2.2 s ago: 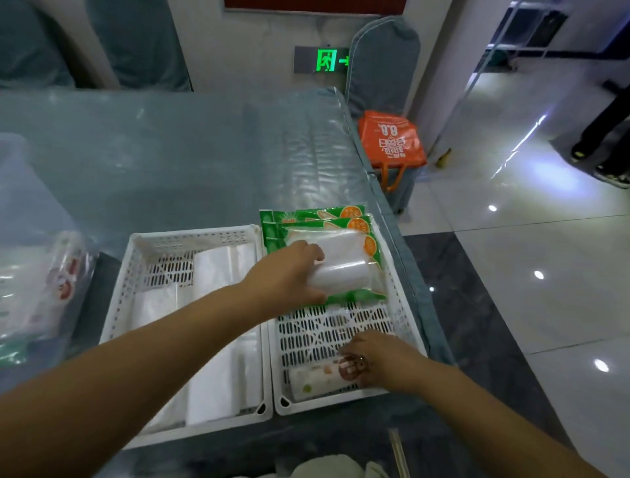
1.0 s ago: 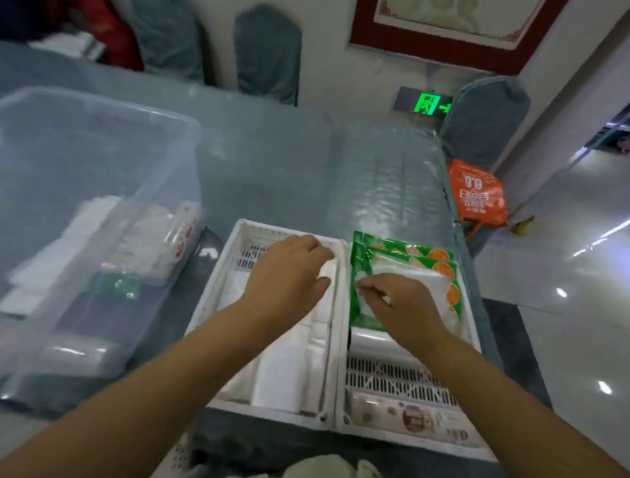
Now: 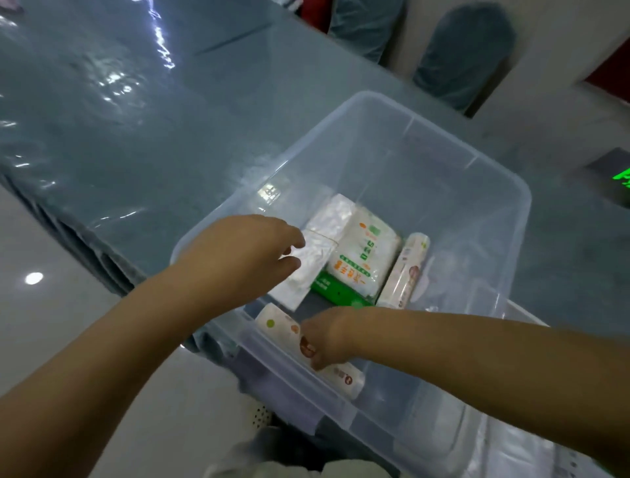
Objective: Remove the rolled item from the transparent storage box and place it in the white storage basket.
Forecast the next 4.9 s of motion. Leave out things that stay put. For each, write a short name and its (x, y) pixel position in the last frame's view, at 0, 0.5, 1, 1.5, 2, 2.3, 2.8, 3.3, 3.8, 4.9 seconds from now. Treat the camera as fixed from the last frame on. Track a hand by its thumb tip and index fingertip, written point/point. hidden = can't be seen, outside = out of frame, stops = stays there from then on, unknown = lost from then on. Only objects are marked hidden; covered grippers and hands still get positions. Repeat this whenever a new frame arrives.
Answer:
roll with brown printed label: (309, 350) (316, 319) (507, 285) outside outside outside outside stops
banded bundle of clear plastic bags: (315, 244) (315, 244) (315, 244) (315, 244) (315, 244) (315, 244) (315, 244) (315, 244) (315, 240) (558, 267)
left hand: (301, 251)/(308, 234) (300, 244)/(311, 230) (514, 282)/(497, 255) outside outside outside outside/(628, 400) (303, 206)/(314, 184) (284, 199)/(298, 185) (495, 297)/(504, 280)
right hand: (312, 366)/(313, 342) (321, 336)/(320, 307) (525, 311)/(534, 259) outside outside outside outside (401, 216)/(386, 204) (325, 243)/(335, 237) (584, 269)/(593, 271)

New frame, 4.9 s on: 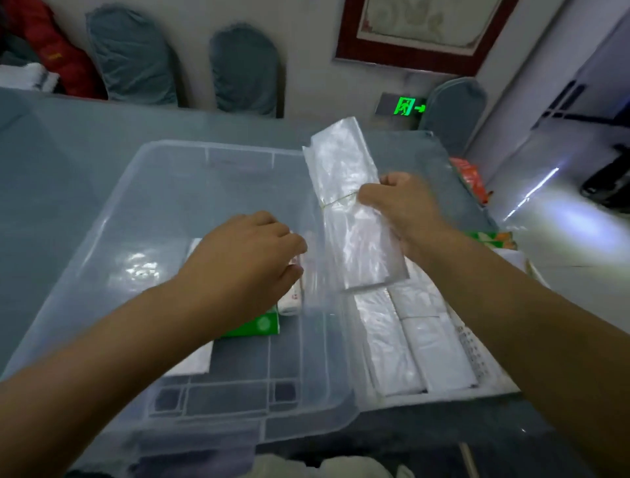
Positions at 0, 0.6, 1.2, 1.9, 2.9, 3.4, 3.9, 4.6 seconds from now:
banded bundle of clear plastic bags: (352, 205) (461, 293) (439, 305) (430, 314) (399, 328) (393, 330) (402, 332) (415, 333)
left hand: (306, 258)/(312, 240) (435, 312)/(424, 305) (399, 345)/(399, 334) (381, 360)/(389, 343) (392, 355)/(414, 336) (381, 374)/(393, 340) (394, 358)/(405, 342) (418, 352)/(426, 328)
right hand: (358, 200)/(363, 198) (468, 287)/(480, 290) (447, 298)/(465, 297) (433, 310)/(451, 310) (417, 327)/(397, 323) (396, 331)/(404, 325) (403, 329)/(409, 315) (442, 321)/(437, 305)

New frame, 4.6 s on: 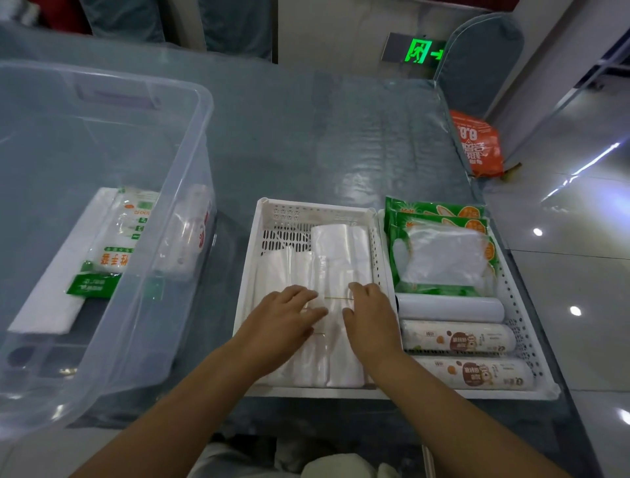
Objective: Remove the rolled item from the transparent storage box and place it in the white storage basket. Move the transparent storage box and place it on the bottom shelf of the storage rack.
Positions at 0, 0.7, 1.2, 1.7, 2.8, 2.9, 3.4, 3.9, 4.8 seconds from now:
transparent storage box: (93, 237) (93, 237) (93, 237) (131, 247) (331, 305) (441, 370) outside outside outside
left hand: (305, 339)/(321, 313) (310, 313)/(313, 282) outside/(9, 181) outside unknown
right hand: (349, 306)/(349, 288) (342, 276)/(339, 269) (165, 193)/(174, 201) (132, 196)/(159, 194) outside unknown

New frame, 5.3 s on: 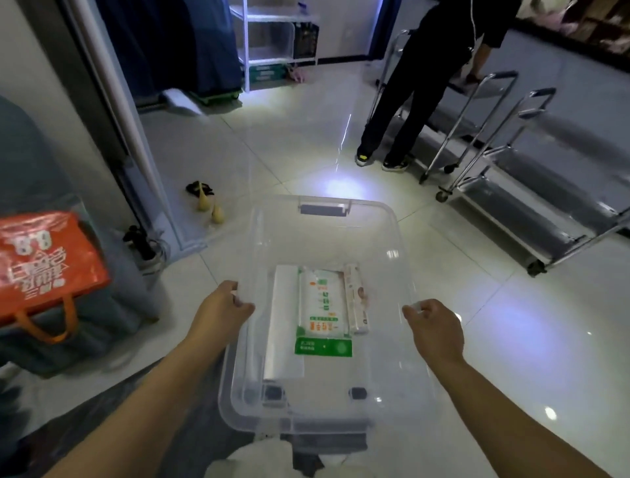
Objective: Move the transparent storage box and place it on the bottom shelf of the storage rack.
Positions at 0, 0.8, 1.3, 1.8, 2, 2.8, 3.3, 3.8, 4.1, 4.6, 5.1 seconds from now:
transparent storage box: (325, 317) (340, 127) (310, 77) (309, 50) (307, 37) (295, 12) (292, 11) (279, 18) (272, 24) (267, 31) (265, 31)
left hand: (252, 304)/(240, 290) (300, 131)/(290, 126) (279, 78)/(271, 75) (285, 49)/(279, 49) (284, 37)/(278, 36) (276, 15)/(273, 14) (276, 13)/(273, 13) (266, 21)/(262, 23) (259, 28)/(257, 29) (255, 33)/(253, 32) (258, 38)/(259, 38)
right hand: (406, 305)/(412, 309) (379, 125)/(381, 129) (340, 78)/(342, 81) (333, 56)/(335, 57) (329, 42)/(331, 42) (313, 15)/(315, 17) (307, 15)/(309, 18) (293, 22)/(295, 25) (285, 29)/(286, 29) (278, 34)/(279, 34) (276, 33)/(276, 33)

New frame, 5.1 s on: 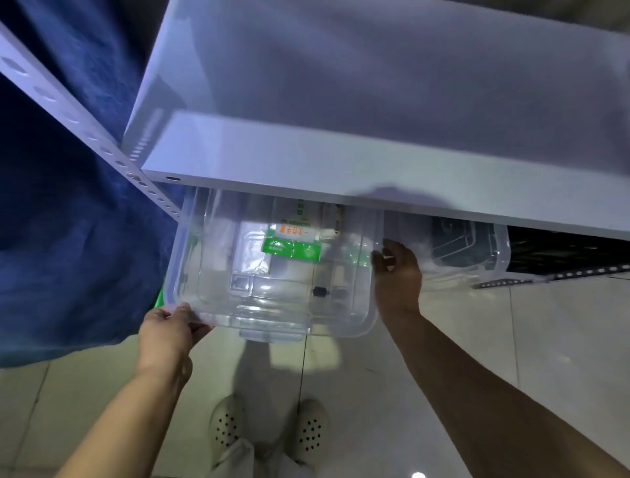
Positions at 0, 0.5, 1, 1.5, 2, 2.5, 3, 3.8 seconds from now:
transparent storage box: (276, 261) (281, 258) (279, 258) (271, 258) (256, 265) (250, 262) (270, 244) (280, 229)
transparent box lid: (468, 246) (463, 253) (430, 258) (379, 287) (287, 259) (267, 251) (274, 233) (289, 217)
left hand: (186, 304)/(194, 305) (213, 314)/(213, 304) (215, 311)/(191, 280) (200, 314)/(178, 285) (148, 294)/(164, 296) (173, 294)/(177, 298) (188, 243)/(189, 251) (229, 278)/(227, 273)
right hand: (375, 253)/(380, 243) (504, 268)/(491, 267) (433, 275)/(440, 275) (299, 317)/(327, 310) (183, 317)/(197, 306) (300, 301)/(316, 292) (357, 258)/(359, 268) (376, 290)/(372, 291)

